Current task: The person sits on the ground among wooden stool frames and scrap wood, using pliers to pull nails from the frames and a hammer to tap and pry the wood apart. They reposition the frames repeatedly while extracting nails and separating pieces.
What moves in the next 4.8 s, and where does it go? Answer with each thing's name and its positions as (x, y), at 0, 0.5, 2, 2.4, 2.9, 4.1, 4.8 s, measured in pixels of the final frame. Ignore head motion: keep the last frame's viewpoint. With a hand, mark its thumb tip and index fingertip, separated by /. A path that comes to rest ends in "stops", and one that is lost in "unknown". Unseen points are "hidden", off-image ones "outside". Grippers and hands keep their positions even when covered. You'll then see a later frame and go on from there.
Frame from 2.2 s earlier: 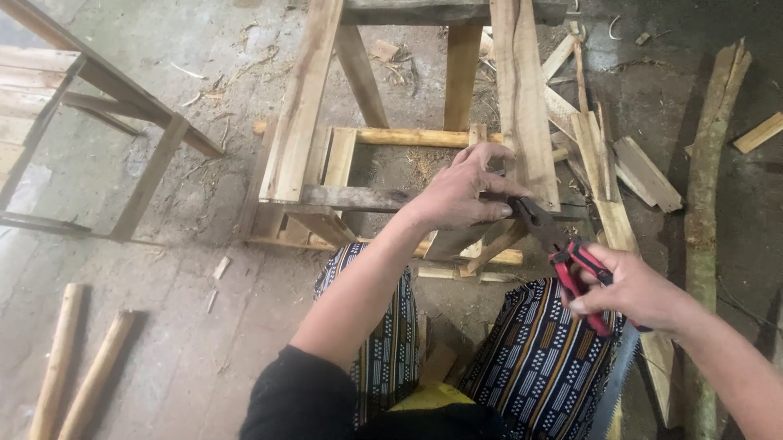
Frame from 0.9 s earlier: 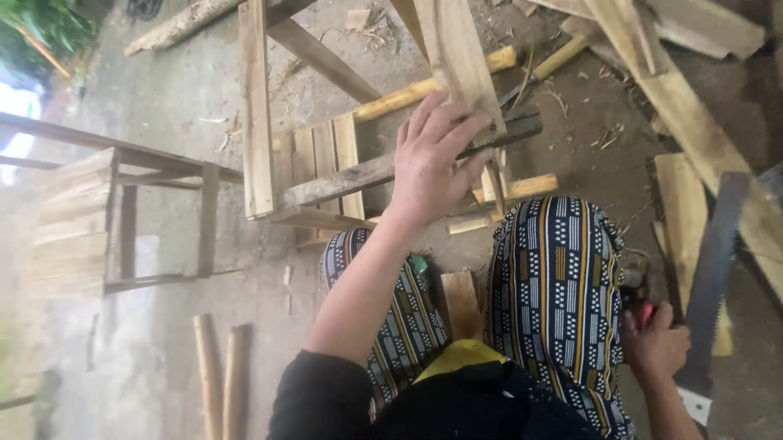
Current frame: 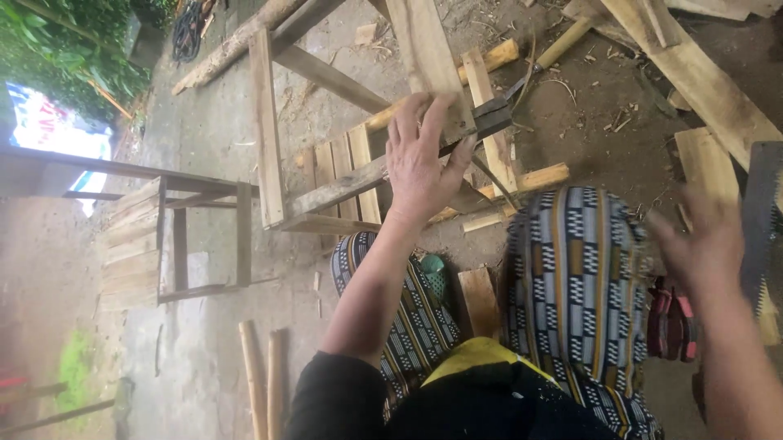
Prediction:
hammer with dark handle: (636, 277) (636, 277) (636, 277) (636, 277) (633, 282) (374, 68) (374, 71)
left hand: (471, 138)/(449, 94) (460, 138)/(452, 91) (439, 134)/(443, 119) (466, 137)/(457, 122) (440, 133)/(434, 118) (453, 145)/(429, 112) (446, 133)/(429, 109)
right hand: (656, 221)/(684, 192) (482, 127)/(473, 98) (744, 129)/(763, 117) (640, 322)/(655, 315) (643, 306)/(642, 298) (529, 97)/(529, 57) (525, 95)/(507, 36)

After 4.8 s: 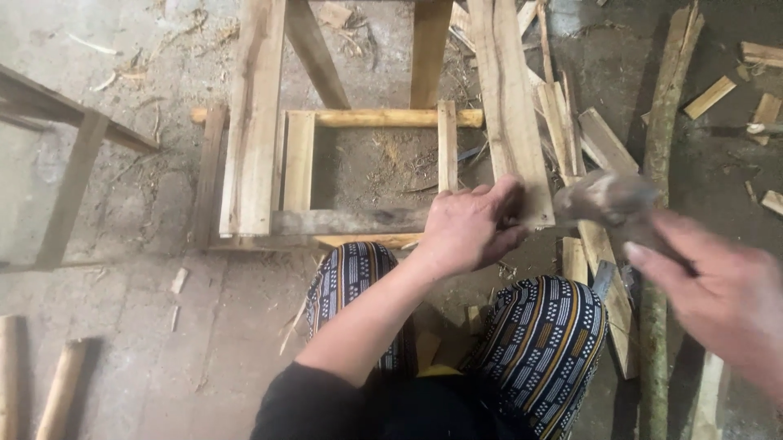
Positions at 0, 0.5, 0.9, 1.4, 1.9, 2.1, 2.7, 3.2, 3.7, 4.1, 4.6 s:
hammer with dark handle: (621, 213) (617, 218) (613, 219) (583, 225) (594, 228) (649, 226) (637, 302) (707, 338) (655, 246) (576, 201) (566, 198)
left hand: (530, 228)/(510, 191) (528, 230)/(512, 190) (525, 224)/(513, 193) (525, 230)/(517, 192) (531, 235)/(515, 197) (530, 232)/(514, 197) (518, 236)/(507, 199) (510, 219)/(517, 180) (501, 210)/(493, 174) (502, 206)/(493, 218) (510, 199)/(488, 221)
right hand: (646, 256)/(643, 198) (640, 263)/(640, 208) (628, 260)/(634, 221) (607, 260)/(609, 230) (611, 271)/(615, 231) (653, 275)/(665, 230) (678, 338)/(676, 331) (714, 346)/(700, 359) (651, 292)/(652, 266) (585, 242)/(577, 232) (582, 238)/(577, 218)

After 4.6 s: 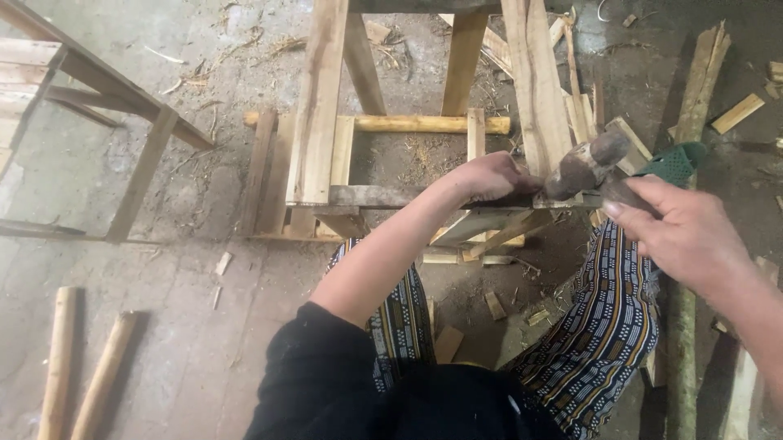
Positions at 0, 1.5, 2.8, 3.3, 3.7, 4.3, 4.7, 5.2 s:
red and black handled pliers: hidden hidden hidden (534, 368) (534, 368) (540, 367) (541, 354) (538, 357)
hammer with dark handle: (599, 175) (613, 154) (582, 380) (569, 410) (562, 416) (572, 405) stops
left hand: (542, 183)/(520, 205) (537, 186)/(516, 204) (536, 191)/(548, 176) (540, 204)/(544, 192) (540, 207)/(539, 201) (534, 206)/(533, 193) (537, 207)/(499, 209) (528, 211)/(495, 200)
right hand: (617, 209)/(610, 194) (635, 191)/(622, 171) (581, 392)/(591, 399) (565, 421)/(576, 431) (555, 428)/outside (540, 379)/(548, 384) (546, 362)/(550, 367) (534, 368)/(535, 374)

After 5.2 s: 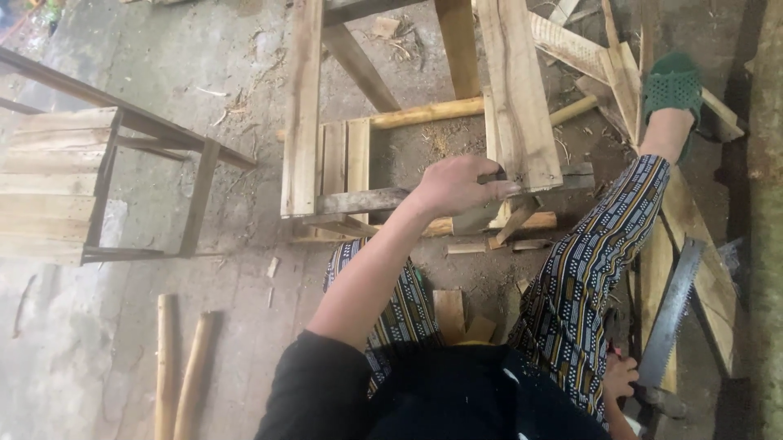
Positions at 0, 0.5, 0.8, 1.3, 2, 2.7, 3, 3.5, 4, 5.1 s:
red and black handled pliers: (614, 346) (613, 343) (666, 340) (684, 221) (623, 189) (614, 194) (615, 188) (614, 187) (601, 195) (607, 226)
left hand: (517, 189)/(494, 180) (516, 184)/(492, 186) (522, 183)/(492, 186) (516, 182)/(503, 148) (503, 186)/(524, 141) (515, 187)/(538, 157) (515, 186)/(534, 158) (514, 192)/(534, 153) (512, 193)/(532, 154) (509, 190)/(533, 140)
right hand: (609, 358)/(612, 364) (605, 345)/(614, 362) (653, 345)/(658, 339) (707, 284)/(716, 265) (677, 241)/(639, 214) (667, 241)/(659, 221) (662, 244)/(642, 168) (655, 221)/(636, 163) (626, 198)/(624, 160) (624, 261)/(594, 227)

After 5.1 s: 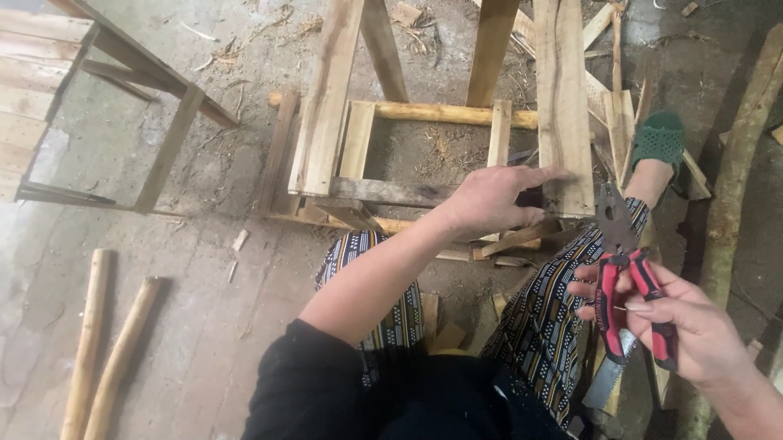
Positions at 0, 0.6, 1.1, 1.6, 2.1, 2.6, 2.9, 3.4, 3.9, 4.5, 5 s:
red and black handled pliers: (625, 271) (629, 252) (616, 240) (617, 235) (613, 234) (617, 249) (636, 281) (573, 338) (568, 343) (577, 329) (604, 392)
left hand: (535, 217)/(570, 173) (532, 218)/(571, 175) (541, 228)/(571, 178) (543, 226)/(566, 176) (540, 223)/(566, 177) (533, 220)/(567, 169) (537, 212)/(559, 174) (546, 217)/(562, 199) (551, 213)/(561, 180) (585, 373)/(572, 308) (562, 242)/(583, 197)
right hand: (639, 309)/(612, 270) (645, 321)/(639, 279) (661, 299)/(643, 263) (647, 277)/(648, 224) (641, 251)/(645, 213) (618, 272)/(634, 228) (608, 298)/(612, 277) (543, 345)/(538, 332) (538, 346)/(537, 327) (546, 335)/(543, 320) (568, 396)/(579, 392)

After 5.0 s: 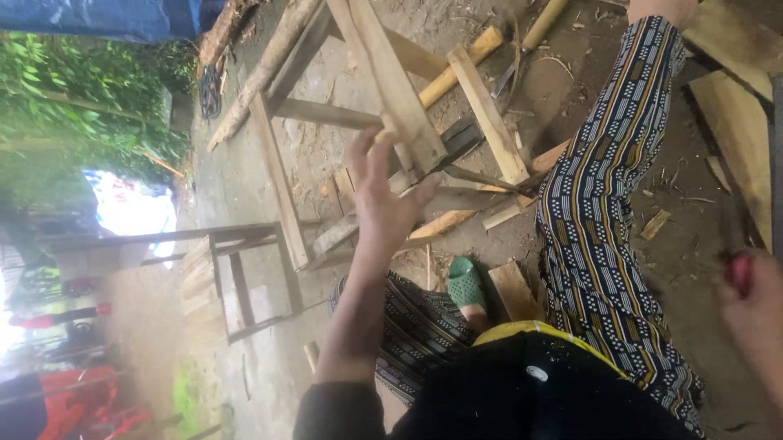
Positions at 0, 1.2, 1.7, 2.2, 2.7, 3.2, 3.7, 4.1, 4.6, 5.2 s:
red and black handled pliers: (738, 259) (699, 340) (676, 327) (676, 327) hidden hidden hidden hidden hidden hidden
hammer with dark handle: (761, 305) (761, 305) outside (771, 241) (752, 124) (280, 166) (272, 162) (272, 145) (277, 139) (283, 162)
left hand: (440, 173)/(401, 131) (434, 160)/(429, 145) (430, 161)/(417, 137) (413, 157)/(405, 140) (417, 157)/(401, 132) (411, 157)/(387, 119) (427, 158)/(400, 122) (429, 157)/(403, 125) (426, 158)/(400, 122) (422, 157)/(401, 126)
right hand: (719, 281)/(733, 269) (716, 293)/(751, 273) (782, 356)/outside unknown

